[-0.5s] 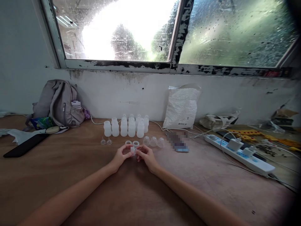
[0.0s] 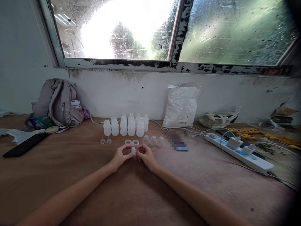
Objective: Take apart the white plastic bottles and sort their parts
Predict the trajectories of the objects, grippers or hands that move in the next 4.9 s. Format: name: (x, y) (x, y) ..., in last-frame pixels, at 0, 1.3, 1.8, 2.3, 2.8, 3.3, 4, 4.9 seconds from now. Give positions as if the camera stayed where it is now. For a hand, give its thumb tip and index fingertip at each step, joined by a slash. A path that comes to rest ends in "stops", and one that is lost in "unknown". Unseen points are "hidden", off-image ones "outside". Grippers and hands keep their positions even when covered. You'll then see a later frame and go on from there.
white screw ring: (134, 151) (133, 152) (134, 152) (134, 153) (135, 152) (135, 150) (134, 146) (120, 143)
clear silicone nipple: (135, 151) (134, 152) (135, 152) (134, 153) (133, 152) (131, 150) (120, 153) (100, 139)
left hand: (135, 154)/(135, 147) (134, 151)/(133, 147) (135, 151)/(134, 148) (135, 152)/(133, 149) (136, 155)/(134, 149) (135, 152)/(131, 148) (125, 158)/(127, 150) (104, 138)/(103, 133)
right hand: (135, 151)/(138, 150) (135, 153)/(137, 152) (135, 151)/(138, 152) (135, 153)/(138, 154) (135, 154)/(137, 152) (136, 155)/(135, 146) (132, 151)/(134, 142) (121, 145)/(121, 140)

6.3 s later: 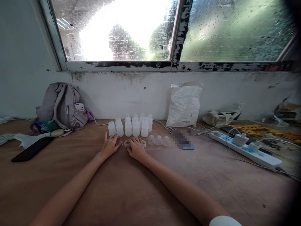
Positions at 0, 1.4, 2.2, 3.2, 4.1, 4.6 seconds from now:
white plastic bottle body: (128, 129) (128, 129) (130, 129) (141, 150) (140, 155) (139, 150)
clear dome bottle cap: (128, 119) (128, 119) (128, 118) (137, 131) (136, 138) (135, 135)
white screw ring: (128, 122) (128, 122) (129, 121) (138, 138) (137, 144) (136, 140)
left hand: (122, 142)/(122, 136) (129, 133)/(130, 131) (133, 117)/(130, 115) (145, 130)/(143, 129) (142, 131)/(141, 127) (138, 129)/(137, 128)
right hand: (129, 147)/(127, 141) (141, 147)/(138, 142) (139, 142)/(139, 133) (135, 152)/(136, 149) (137, 156)/(134, 153) (134, 153)/(136, 148)

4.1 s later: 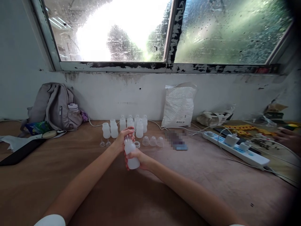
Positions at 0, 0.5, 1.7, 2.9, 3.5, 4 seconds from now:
white plastic bottle body: (132, 157) (132, 152) (131, 150) (129, 151) (131, 152) (140, 173)
clear dome bottle cap: (128, 139) (128, 136) (124, 125) (144, 140) (145, 148) (147, 147)
white screw ring: (129, 145) (129, 141) (131, 141) hidden (136, 145) (148, 161)
clear silicone nipple: hidden hidden (131, 137) hidden (139, 142) (153, 158)
left hand: (134, 132)/(133, 128) (131, 130)/(129, 129) (129, 125)/(126, 119) (137, 136)/(133, 123) (136, 158)/(136, 149) (147, 180)/(146, 173)
right hand: (128, 157)/(126, 155) (127, 154)/(129, 149) (130, 151)/(131, 143) (145, 136)/(145, 132) (148, 145)/(148, 142) (143, 157)/(150, 159)

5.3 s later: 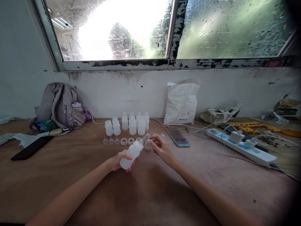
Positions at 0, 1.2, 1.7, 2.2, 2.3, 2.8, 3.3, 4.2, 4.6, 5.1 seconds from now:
white plastic bottle body: (130, 158) (134, 162) (135, 161) (133, 153) (133, 151) (132, 149) (124, 125) (125, 129) stops
white screw ring: (139, 145) (145, 153) (149, 150) (149, 159) (149, 158) (149, 158) (149, 158) (149, 158) (149, 158) (140, 150)
clear silicone nipple: (142, 141) (150, 150) (153, 146) (150, 154) (150, 154) (150, 153) (149, 153) (150, 154) (150, 154) (144, 149)
left hand: (132, 159)/(138, 159) (139, 164)/(142, 164) (139, 162)/(142, 163) (136, 151)/(138, 150) (137, 154)/(136, 147) (134, 148)/(132, 143) (126, 122)/(123, 119) (128, 126)/(124, 124) (127, 124)/(126, 117) (139, 151)/(142, 145)
right hand: (150, 142)/(150, 140) (151, 146)/(154, 151) (154, 147)/(154, 145) (149, 154)/(148, 153) (149, 154)/(147, 152) (149, 153)/(147, 151) (149, 154)/(147, 152) (149, 154)/(147, 153) (149, 154)/(149, 153) (145, 150)/(146, 150)

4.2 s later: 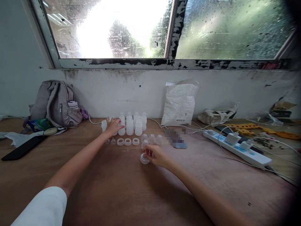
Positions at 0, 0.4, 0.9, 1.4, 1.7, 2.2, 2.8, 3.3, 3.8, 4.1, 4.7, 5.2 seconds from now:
white screw ring: (145, 159) (145, 159) (136, 151) (136, 152) (136, 151) (137, 153) (137, 153) (134, 153) (134, 154) (135, 153) (135, 155) (134, 152)
clear silicone nipple: (146, 155) (146, 155) (140, 150) (139, 152) (139, 151) (139, 153) (139, 152) (136, 152) (135, 154) (135, 152) (133, 154) (131, 152)
left hand: (124, 126)/(121, 123) (123, 124)/(122, 117) (135, 152)/(138, 146) (137, 157)/(138, 147) (137, 158)/(139, 148) (137, 159)/(139, 148) (137, 158)/(137, 148) (135, 154)/(136, 151) (132, 148)/(135, 154) (135, 159)/(137, 150) (136, 160)/(136, 154) (136, 155)/(136, 148)
right hand: (145, 155)/(144, 154) (145, 156)/(145, 154) (141, 151)/(142, 151) (140, 153)/(140, 151) (140, 152)/(140, 152) (140, 153)/(140, 155) (139, 153)/(143, 151) (137, 156)/(138, 152) (137, 156)/(138, 154) (139, 154)/(139, 152) (136, 155)/(139, 154) (134, 158)/(135, 148)

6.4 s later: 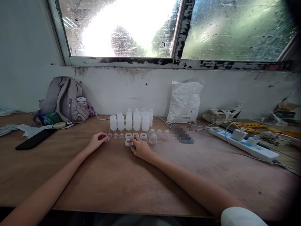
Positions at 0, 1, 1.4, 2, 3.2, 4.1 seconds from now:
capped white baby bottle: (129, 113) (129, 113) (129, 113) (130, 114) (142, 133) (139, 127)
left hand: (108, 138)/(107, 136) (108, 136)/(108, 135) (127, 111)/(126, 111) (133, 109)/(130, 108) (145, 109)/(143, 106) (143, 109)/(143, 107)
right hand: (132, 146)/(130, 142) (132, 144)/(130, 142) (132, 145)/(130, 142) (133, 145)/(131, 142) (141, 127)/(135, 134) (134, 133)/(135, 129)

